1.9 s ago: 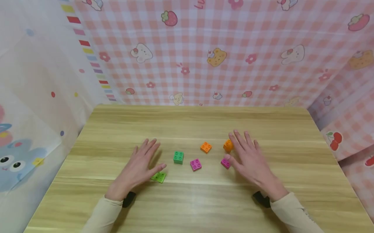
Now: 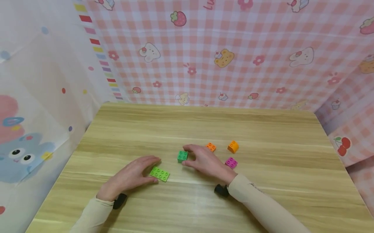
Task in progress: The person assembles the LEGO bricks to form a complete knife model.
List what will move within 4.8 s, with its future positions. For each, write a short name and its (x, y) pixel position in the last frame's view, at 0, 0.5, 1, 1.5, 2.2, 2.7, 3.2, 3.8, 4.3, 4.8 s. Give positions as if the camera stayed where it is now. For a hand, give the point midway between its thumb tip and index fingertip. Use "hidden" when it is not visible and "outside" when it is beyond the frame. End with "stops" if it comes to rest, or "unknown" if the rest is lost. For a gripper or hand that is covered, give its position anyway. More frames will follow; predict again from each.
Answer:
dark green square brick: (182, 157) (183, 159) (190, 170) (198, 177) (204, 178) (204, 178) (205, 178) (205, 181) stops
lime green long brick: (160, 174) (160, 174) (160, 174) (160, 173) (162, 171) (175, 169) (192, 172) (201, 174) (204, 175) (204, 176)
left hand: (160, 167) (159, 168) (160, 169) (162, 171) (163, 168) (176, 168) (192, 172) (200, 173) stops
right hand: (182, 153) (183, 157) (190, 167) (198, 173) (204, 174) (205, 172) (203, 172) (206, 173) (210, 174) (209, 174)

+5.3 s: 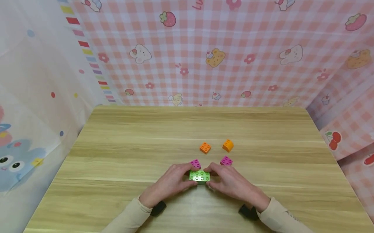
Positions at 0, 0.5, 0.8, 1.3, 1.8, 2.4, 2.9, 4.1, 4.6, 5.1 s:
right hand: (204, 175) (203, 176) (203, 177) (201, 178) (201, 178) (201, 179) (202, 169) (194, 161) (197, 161) (199, 167)

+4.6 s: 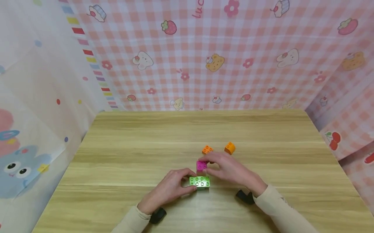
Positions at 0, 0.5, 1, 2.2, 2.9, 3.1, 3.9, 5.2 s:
magenta square brick: (202, 166) (203, 172) (201, 180) (199, 178) (201, 172) stops
magenta square brick: (229, 164) (229, 164) (229, 164) (229, 164) (229, 164) (229, 164) (229, 164) (221, 162)
left hand: (195, 180) (195, 181) (196, 181) (195, 178) (198, 171) stops
right hand: (200, 164) (201, 169) (198, 177) (204, 170) (229, 156) (229, 158) (224, 163) (218, 159)

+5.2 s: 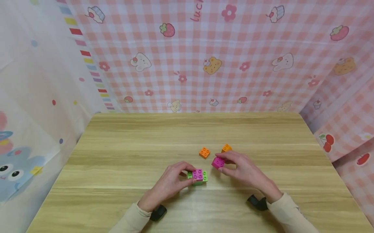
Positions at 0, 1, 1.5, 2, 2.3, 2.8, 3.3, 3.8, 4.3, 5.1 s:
magenta square brick: (218, 163) (209, 166) (205, 169) (201, 171) (199, 173) stops
right hand: (215, 160) (206, 163) (202, 165) (199, 168) (197, 170) (195, 172) (194, 173) (194, 174) (207, 162) (201, 150)

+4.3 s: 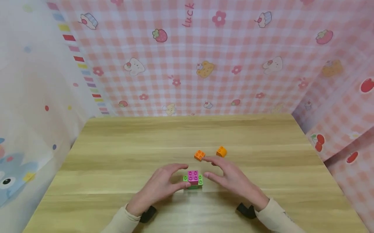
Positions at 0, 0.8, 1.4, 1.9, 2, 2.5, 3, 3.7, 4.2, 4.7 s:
orange square brick: (199, 155) (199, 155) (199, 155) (201, 153) (201, 153) (200, 155) (196, 160) (193, 168) (191, 172) (192, 174)
right hand: (201, 164) (196, 152) (196, 154) (198, 151) (199, 151) (198, 153) (196, 159) (193, 166) (191, 172) (192, 173)

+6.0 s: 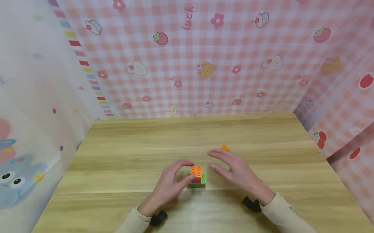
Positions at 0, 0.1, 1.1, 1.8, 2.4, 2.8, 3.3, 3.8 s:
yellow-orange curved brick: (224, 149) (224, 149) (223, 150) (224, 149) (225, 147) (226, 147) (222, 150) (217, 152)
right hand: (208, 158) (214, 152) (217, 143) (220, 145) (222, 144) (222, 143) (219, 147) (215, 149)

